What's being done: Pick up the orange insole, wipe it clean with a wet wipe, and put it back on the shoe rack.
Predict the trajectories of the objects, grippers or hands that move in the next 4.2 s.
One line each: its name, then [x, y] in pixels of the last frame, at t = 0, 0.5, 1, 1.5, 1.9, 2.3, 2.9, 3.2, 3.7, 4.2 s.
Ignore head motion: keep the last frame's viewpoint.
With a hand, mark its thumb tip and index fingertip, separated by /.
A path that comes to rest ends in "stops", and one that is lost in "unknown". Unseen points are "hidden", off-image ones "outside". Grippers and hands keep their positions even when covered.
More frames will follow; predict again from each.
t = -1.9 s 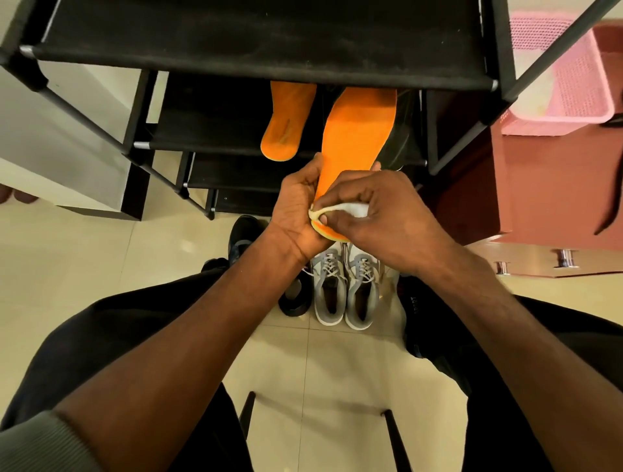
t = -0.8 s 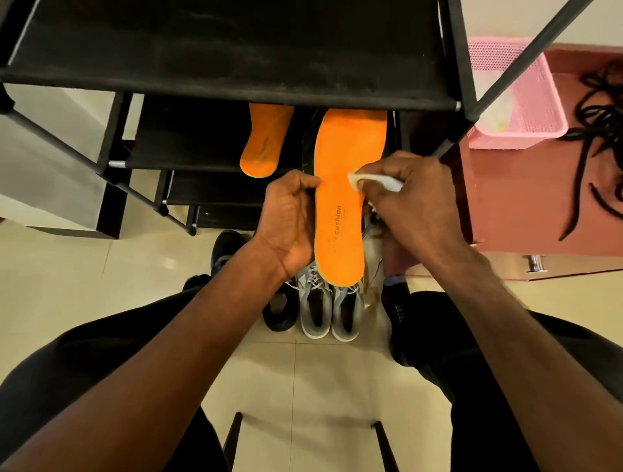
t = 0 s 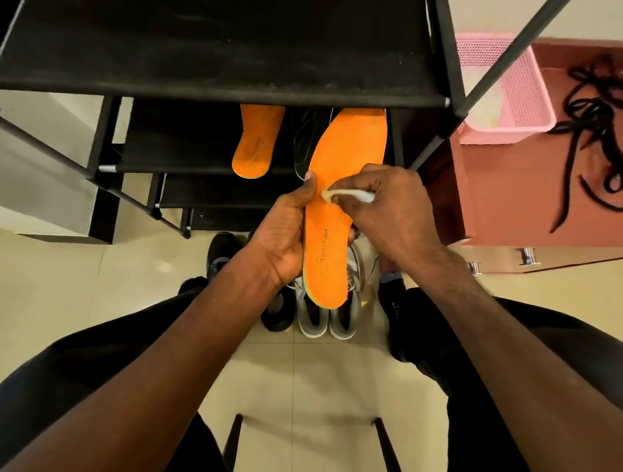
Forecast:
orange insole: [334, 200] [321, 198] [287, 217] [295, 240] [265, 226] [192, 180] [180, 123] [192, 120] [198, 114] [201, 120]
orange insole: [260, 126] [260, 126] [260, 126] [260, 126] [260, 126] [260, 126] [260, 126] [260, 126] [260, 126] [261, 140]
wet wipe: [346, 195] [368, 176] [319, 190] [381, 168] [312, 188] [306, 186] [258, 191] [268, 186] [294, 183] [329, 181]
left hand: [315, 177]/[346, 190] [294, 171]/[323, 178] [292, 172]/[320, 184] [309, 202]/[323, 208] [271, 204]/[280, 193] [204, 207]/[200, 200] [193, 144]/[184, 143] [199, 137]/[186, 135] [246, 141]/[225, 154] [253, 148]/[243, 161]
right hand: [336, 193]/[329, 182] [361, 175]/[354, 161] [309, 190]/[301, 183] [372, 153]/[374, 150] [296, 175]/[300, 168] [283, 170]/[290, 165] [235, 178]/[242, 171] [246, 173]/[251, 168] [273, 171]/[279, 166] [315, 167]/[312, 168]

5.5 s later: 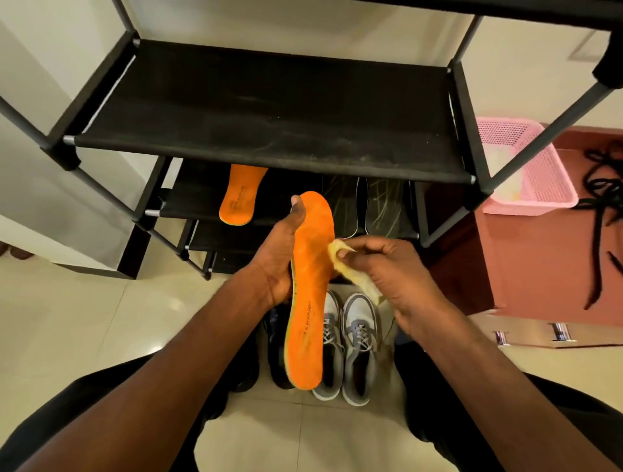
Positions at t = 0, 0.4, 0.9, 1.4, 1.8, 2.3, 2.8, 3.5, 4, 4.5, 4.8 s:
orange insole: [310, 287] [321, 309] [317, 302] [323, 309] [318, 308] [310, 309] [318, 312] [326, 311] [320, 328] [321, 322] [322, 322]
wet wipe: [352, 270] [362, 250] [369, 234] [383, 230] [364, 241] [347, 253] [351, 251] [375, 236] [377, 234] [384, 230] [385, 230]
left hand: [301, 196]/[330, 226] [330, 211]/[368, 235] [327, 204]/[367, 228] [338, 210]/[386, 225] [329, 215]/[369, 236] [324, 211]/[376, 238] [329, 218]/[377, 246] [337, 216]/[380, 239] [341, 220]/[381, 239] [344, 222]/[382, 236] [351, 217]/[383, 228]
right hand: [340, 254]/[337, 244] [358, 236]/[360, 231] [356, 241]/[364, 222] [382, 229]/[383, 217] [360, 241]/[356, 227] [338, 250]/[332, 241] [341, 250]/[333, 242] [367, 233]/[364, 222] [370, 232]/[368, 218] [373, 227]/[368, 218] [380, 224]/[374, 216]

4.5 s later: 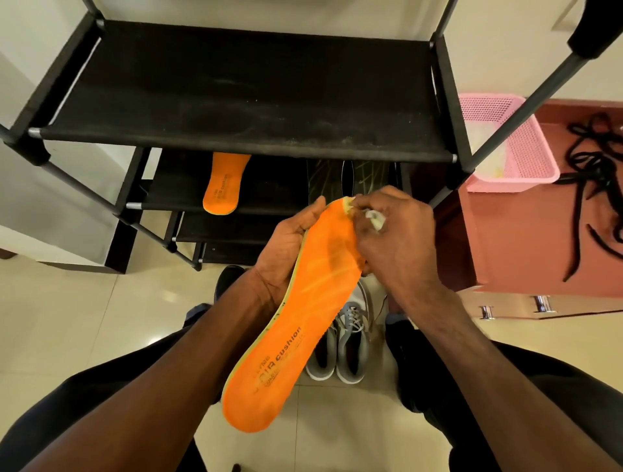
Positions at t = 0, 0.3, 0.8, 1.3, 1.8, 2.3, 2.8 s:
orange insole: [307, 307] [307, 307] [302, 310] [296, 292] [295, 282] stops
wet wipe: [366, 213] [368, 212] [362, 215] [370, 201] [342, 218] [359, 203] [350, 206]
left hand: [326, 206]/[364, 219] [332, 201]/[365, 211] [328, 211]/[363, 225] [325, 197]/[357, 211] [309, 188]/[339, 205] [324, 195]/[360, 209] [322, 187]/[359, 210]
right hand: [355, 211]/[350, 201] [362, 207]/[356, 199] [352, 210]/[350, 201] [365, 199]/[366, 184] [331, 219]/[330, 207] [350, 202]/[352, 187] [343, 205]/[340, 193]

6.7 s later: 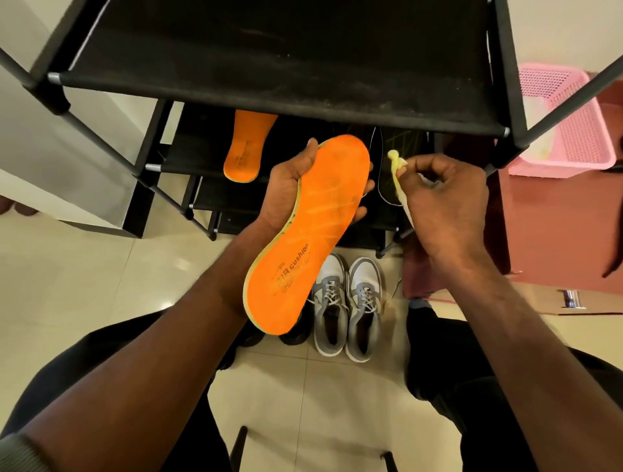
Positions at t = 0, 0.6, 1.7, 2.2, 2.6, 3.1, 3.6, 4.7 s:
orange insole: [311, 231] [319, 244] [316, 250] [330, 251] [326, 252] [354, 272] [336, 270] [327, 256]
wet wipe: [399, 180] [359, 202] [343, 215] [368, 199] [351, 213] [360, 189] [341, 202] [359, 204]
left hand: [335, 146]/[351, 170] [323, 161]/[371, 179] [359, 165]/[364, 196] [321, 170]/[367, 182] [323, 176]/[374, 187] [336, 174]/[389, 193] [330, 175]/[384, 203] [332, 172]/[368, 174]
right hand: [403, 166]/[402, 159] [353, 205]/[346, 194] [333, 220]/[325, 211] [362, 199]/[357, 191] [341, 214]/[334, 207] [365, 194]/[356, 184] [354, 211]/[340, 204] [380, 202]/[362, 199]

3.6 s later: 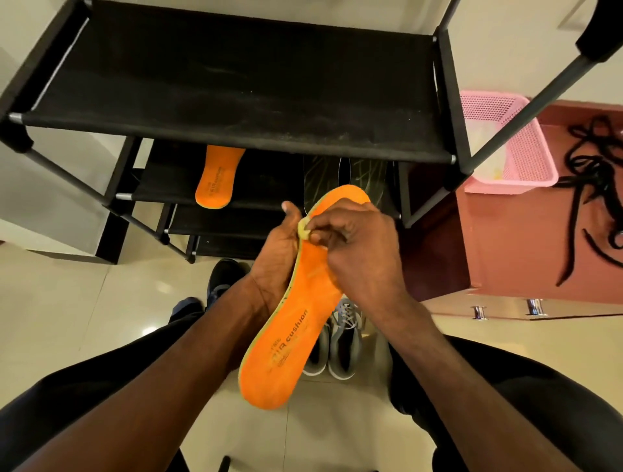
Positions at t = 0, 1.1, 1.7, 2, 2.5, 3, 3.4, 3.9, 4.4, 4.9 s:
orange insole: [305, 295] [295, 281] [297, 277] [318, 294] [322, 299] [305, 288] [300, 289] [293, 293] stops
wet wipe: [307, 229] [324, 230] [307, 239] [364, 202] [351, 199] [316, 239] [357, 223] [348, 224] [337, 228] [340, 237]
left hand: [296, 202]/[345, 229] [297, 199]/[331, 201] [285, 199]/[315, 202] [312, 204]/[352, 221] [320, 206]/[360, 225] [301, 197]/[346, 220] [322, 201]/[340, 197] [338, 218]/[340, 218] [339, 212]/[339, 219] [336, 194]/[335, 214]
right hand: [320, 236]/[306, 230] [344, 227]/[327, 225] [322, 242]/[310, 234] [371, 208]/[367, 196] [366, 206]/[356, 196] [320, 239]/[314, 228] [357, 205]/[346, 200] [348, 209]/[347, 203] [342, 206]/[339, 209] [339, 227]/[340, 210]

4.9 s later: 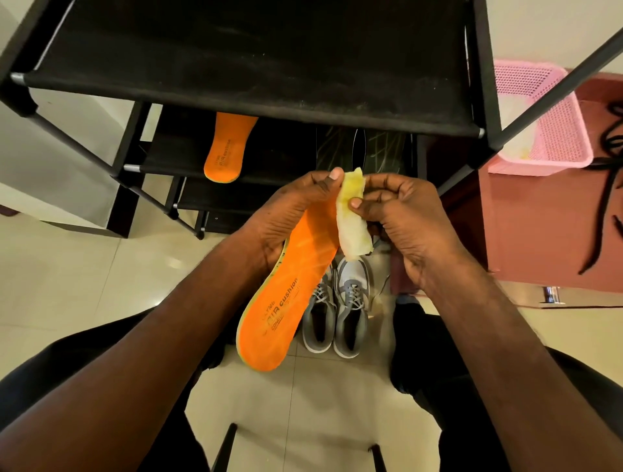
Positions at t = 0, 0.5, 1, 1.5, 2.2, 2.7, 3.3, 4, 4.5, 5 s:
orange insole: [297, 269] [297, 265] [304, 246] [319, 246] [307, 240] [328, 243] [323, 245] [314, 248] [315, 246] [316, 240]
wet wipe: [351, 214] [349, 213] [352, 217] [361, 210] [307, 222] [367, 202] [364, 198] [318, 224] [320, 222] [314, 220]
left hand: [350, 168]/[347, 191] [335, 180]/[337, 186] [302, 160]/[336, 178] [310, 170]/[345, 182] [289, 169]/[337, 186] [301, 170]/[341, 183] [306, 162]/[340, 186] [302, 171]/[345, 191] [305, 180]/[347, 194] [302, 173]/[346, 188]
right hand: [351, 203]/[353, 186] [354, 203]/[350, 189] [345, 203]/[346, 192] [365, 204]/[357, 199] [324, 225]/[307, 226] [376, 205]/[371, 192] [366, 195]/[360, 189] [328, 233]/[316, 229] [332, 224]/[320, 224] [326, 229]/[314, 224]

